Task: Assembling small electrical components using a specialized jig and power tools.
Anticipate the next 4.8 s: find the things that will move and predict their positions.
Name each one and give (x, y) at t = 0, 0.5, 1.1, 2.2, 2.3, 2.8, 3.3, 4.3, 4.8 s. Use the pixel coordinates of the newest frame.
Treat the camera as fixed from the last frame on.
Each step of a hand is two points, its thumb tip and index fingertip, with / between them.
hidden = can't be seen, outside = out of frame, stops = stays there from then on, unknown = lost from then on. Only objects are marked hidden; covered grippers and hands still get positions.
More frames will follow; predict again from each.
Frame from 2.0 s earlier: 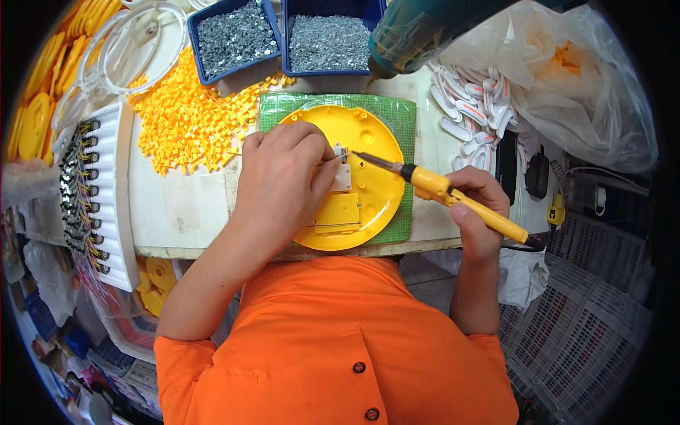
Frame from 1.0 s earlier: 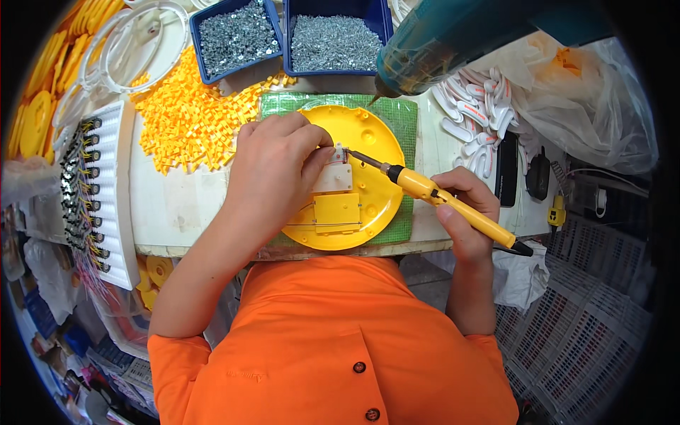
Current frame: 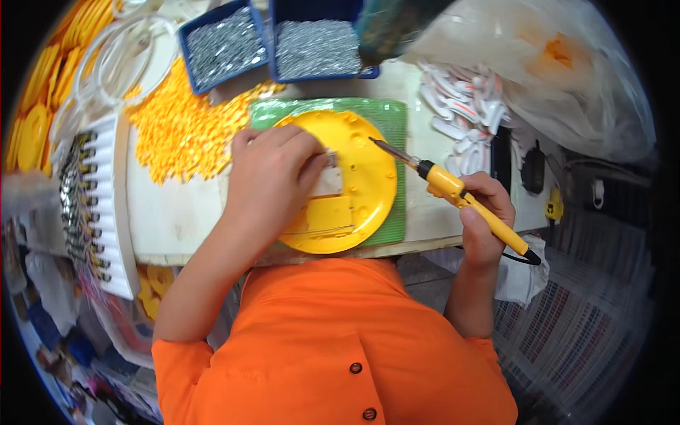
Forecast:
yellow soldering iron: (459, 194) (566, 224) (563, 203) stops
round yellow base with battery compartment: (329, 183) (329, 183) (329, 183) (306, 176) (307, 177) (307, 184) (307, 185) (309, 184) (315, 184)
small black round component with wires: hidden hidden hidden hidden hidden (256, 197) (271, 189) (277, 190) (277, 192)
left hand: (316, 161)/(308, 160) (294, 156)/(286, 159) (293, 156)/(289, 146) (228, 156)/(231, 150) (227, 160)/(227, 152) (244, 198)/(244, 188) (253, 204)/(253, 185) (257, 199)/(254, 186) (251, 208)/(271, 191)
right hand: (459, 212)/(456, 182) (562, 223)/(563, 215) (465, 192)/(467, 182) (269, 227)/(256, 213) (271, 217)/(260, 202) (270, 203)/(257, 189) (279, 207)/(264, 184) (279, 204)/(264, 170) (386, 147)/(383, 126)

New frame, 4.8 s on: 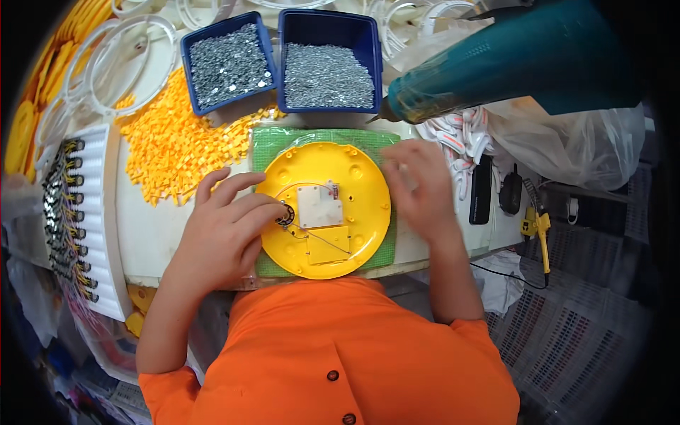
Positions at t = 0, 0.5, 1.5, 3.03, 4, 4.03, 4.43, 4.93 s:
round yellow base with battery compartment: (323, 209) (325, 209) (324, 206) (348, 212) stops
round yellow cover with center hole: hidden hidden hidden (500, 78) (389, 203) (370, 203) (300, 224) (318, 233)
small white oblong plastic insert: hidden (454, 167) (315, 140) hidden hidden hidden hidden hidden
clear plastic bag of yellow covers: (558, 122) (558, 122) (558, 122) (545, 78) (626, 124) (626, 124) (546, 73) (536, 56)
left hand: (256, 229)/(279, 213) (280, 231)/(286, 194) (289, 219)/(284, 192) (272, 217)/(271, 195) (366, 279)/(371, 201) (352, 279)/(352, 198) (282, 297)/(276, 220) (304, 314)/(303, 227)
right hand: (390, 176)/(388, 156) (445, 157)/(445, 146) (343, 148)/(338, 137) (516, 53)/(527, 45) (532, 212)/(548, 174) (533, 161)/(538, 124) unknown

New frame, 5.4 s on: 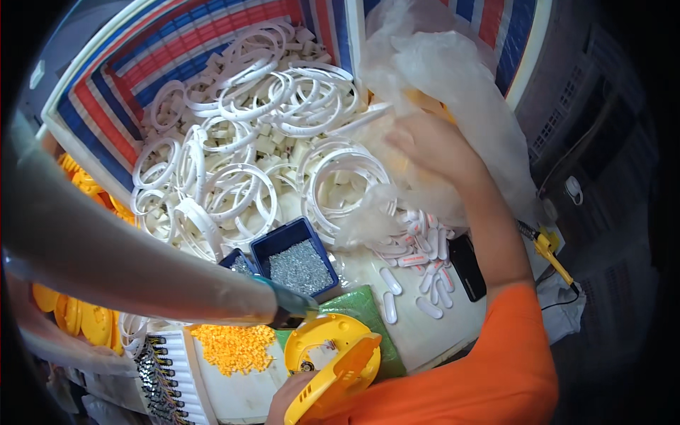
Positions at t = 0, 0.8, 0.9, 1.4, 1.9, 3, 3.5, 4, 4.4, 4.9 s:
round yellow cover with center hole: (335, 380) (346, 365) (349, 359) (330, 341) (301, 361) (298, 361) (308, 378) (351, 355) (342, 354) (338, 353)
white plastic ring: hidden (380, 46) (384, 138) (339, 341) (309, 374) (297, 363) (309, 377) (351, 353) hidden hidden
clear plastic bag of yellow covers: (441, 117) (432, 170) stops
left hand: (316, 414)/(309, 374) (318, 388)/(312, 355) (320, 385)/(314, 349) (309, 367)/(291, 331) (229, 398)/(259, 359) (247, 370)/(249, 355) (256, 371)/(265, 360) (280, 358)/(286, 343) (297, 369)/(289, 352) (298, 366)/(300, 350)
right hand: (389, 135)/(396, 130) (400, 98)/(405, 88) (416, 226)/(425, 228) (386, 378)/(384, 363) (347, 325)/(338, 310) (339, 362)/(335, 349) (352, 362)/(343, 347) (362, 341)/(345, 324) (358, 364)/(345, 347) (349, 362)/(335, 346)

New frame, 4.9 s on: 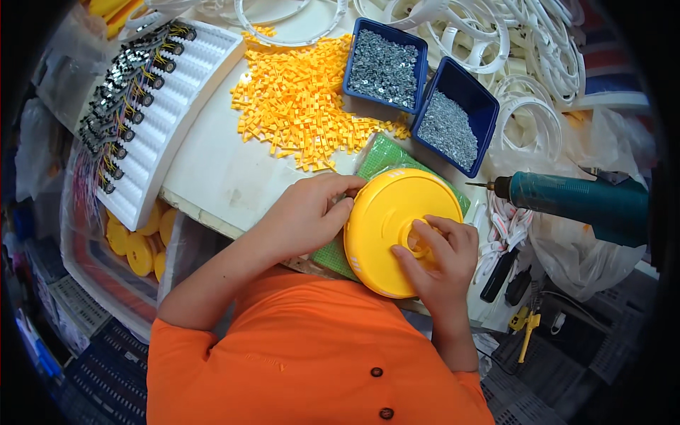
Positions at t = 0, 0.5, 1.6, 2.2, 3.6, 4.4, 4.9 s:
round yellow base with battery compartment: (425, 249) (405, 236) (403, 223) stops
left hand: (345, 203)/(358, 187) (385, 226)/(380, 193) (347, 254)/(374, 247) (431, 122)/(432, 115) (361, 244)/(379, 237) (435, 131)/(434, 127) (399, 165)/(397, 158)
right hand: (404, 251)/(419, 227) (401, 258)/(416, 239) (448, 209)/(456, 202) (467, 152)/(472, 150) (453, 135)/(455, 132) (452, 201)/(452, 193) (451, 211)/(447, 196)

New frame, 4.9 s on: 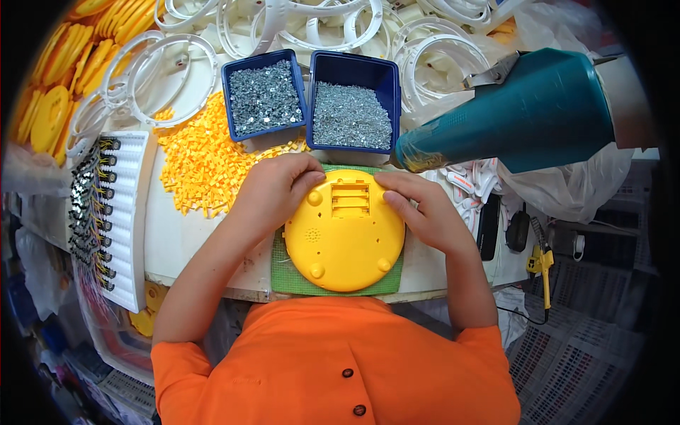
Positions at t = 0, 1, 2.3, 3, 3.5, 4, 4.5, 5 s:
teal electric screwdriver: (510, 117) (510, 117) (510, 117) (510, 117) (510, 117) (510, 117) (503, 144) (481, 237)
left hand: (317, 176)/(315, 170) (333, 116)/(334, 107) (288, 227)/(286, 222) (344, 118)/(345, 106) (337, 102)/(337, 97) (304, 259)/(301, 253) (324, 288)/(328, 276) (382, 200)/(372, 178)
right hand: (388, 195)/(381, 181) (384, 132)/(387, 126) (364, 121)/(366, 109) (410, 209)/(414, 205) (379, 282)/(383, 276) (430, 230)/(437, 214) (577, 187)/(454, 89) (521, 259)/(439, 186)

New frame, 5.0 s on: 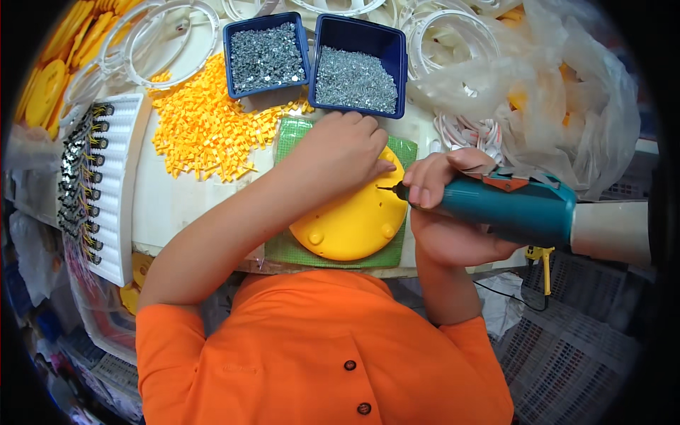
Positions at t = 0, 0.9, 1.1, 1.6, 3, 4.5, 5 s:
teal electric screwdriver: (494, 204) (429, 254) (384, 267) (463, 203) (386, 99) (503, 216) (486, 207)
left hand: (386, 167)/(376, 144) (398, 172)/(378, 150) (400, 174)/(378, 151) (319, 166)/(311, 131) (338, 163)/(331, 119) (404, 224)/(418, 188) (398, 224)/(417, 182)
right hand: (535, 231)/(452, 145) (364, 250)/(354, 214) (354, 254)/(315, 234) (536, 247)/(399, 125) (441, 105)/(325, 85) (527, 242)/(478, 172) (511, 237)/(457, 162)

